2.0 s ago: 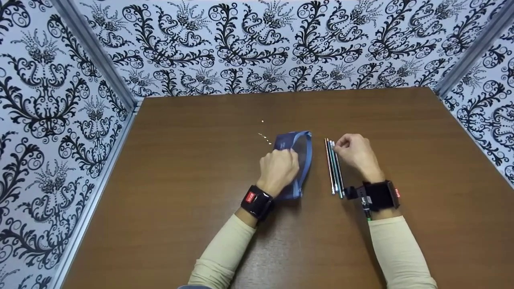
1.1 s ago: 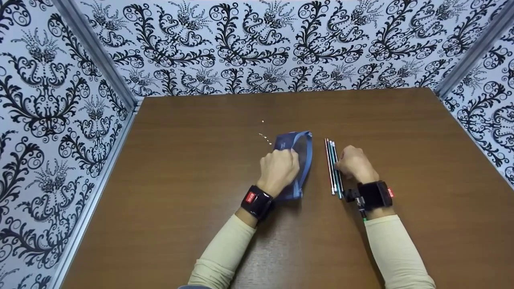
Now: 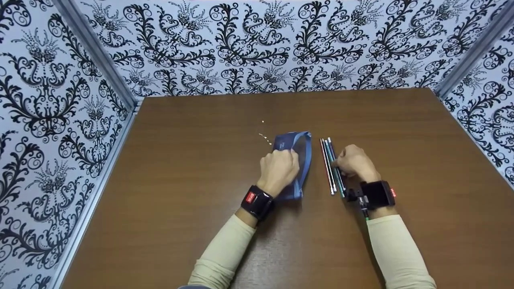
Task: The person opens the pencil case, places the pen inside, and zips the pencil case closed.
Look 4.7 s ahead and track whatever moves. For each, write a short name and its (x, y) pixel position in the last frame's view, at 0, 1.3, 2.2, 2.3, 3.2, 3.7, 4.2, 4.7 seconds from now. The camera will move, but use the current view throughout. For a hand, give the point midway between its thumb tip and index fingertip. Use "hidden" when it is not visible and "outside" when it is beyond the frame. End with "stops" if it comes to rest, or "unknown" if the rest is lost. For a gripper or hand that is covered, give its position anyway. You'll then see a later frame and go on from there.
dark blue pencil: (335, 165) (345, 132) (344, 131) (343, 131) (330, 135) (329, 135) (326, 137) (323, 139)
right hand: (339, 168) (346, 135) (346, 131) (346, 132) (333, 136) (330, 137) (327, 139) (324, 141)

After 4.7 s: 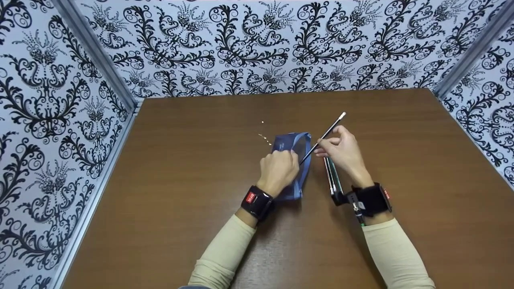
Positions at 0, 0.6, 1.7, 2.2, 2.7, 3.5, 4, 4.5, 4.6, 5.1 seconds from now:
dark blue pencil: (322, 139) (313, 145) (301, 156) (297, 162) stops
right hand: (324, 141) (314, 148) (305, 159) (303, 161) (309, 158) (324, 155) (334, 160) (336, 163) (336, 164) (339, 167)

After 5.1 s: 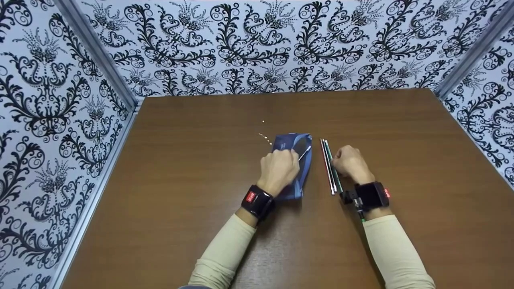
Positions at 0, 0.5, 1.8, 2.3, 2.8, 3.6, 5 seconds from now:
teal pencil: (334, 169) (334, 169) (334, 166) (334, 158) (333, 149) (335, 139) (333, 135)
right hand: (340, 167) (340, 168) (336, 166) (335, 156) (336, 148) (339, 139) (338, 135)

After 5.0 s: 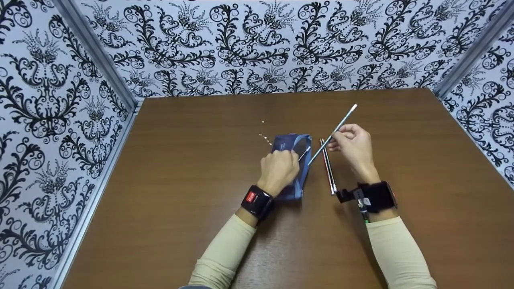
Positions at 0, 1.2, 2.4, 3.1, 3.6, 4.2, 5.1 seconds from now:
teal pencil: (333, 135) (315, 144) (301, 158) (294, 156) (296, 150) (292, 148) (292, 148)
right hand: (337, 135) (319, 146) (306, 158) (301, 161) (301, 161) (325, 151) (333, 161)

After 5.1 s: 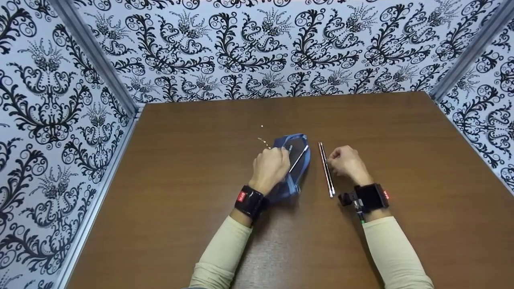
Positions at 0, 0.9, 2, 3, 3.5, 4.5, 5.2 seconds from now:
black pencil: (328, 169) (329, 169) (331, 164) (330, 142) (329, 138) (321, 144) (309, 151)
right hand: (331, 164) (330, 170) (332, 167) (333, 145) (331, 143) (323, 148) (312, 156)

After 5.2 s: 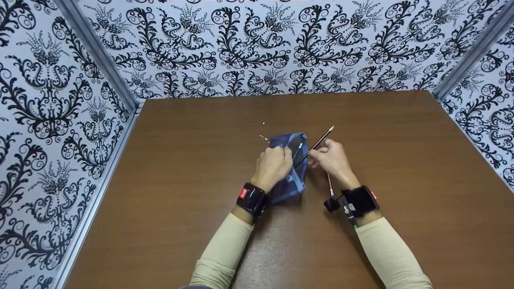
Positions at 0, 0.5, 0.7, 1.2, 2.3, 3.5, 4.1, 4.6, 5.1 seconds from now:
black pencil: (312, 149) (304, 156) (300, 166) (304, 169) (304, 169) hidden hidden hidden hidden
right hand: (314, 154) (305, 162) (304, 163) (318, 159) (321, 159) (309, 155) (323, 153) (325, 161) (328, 170)

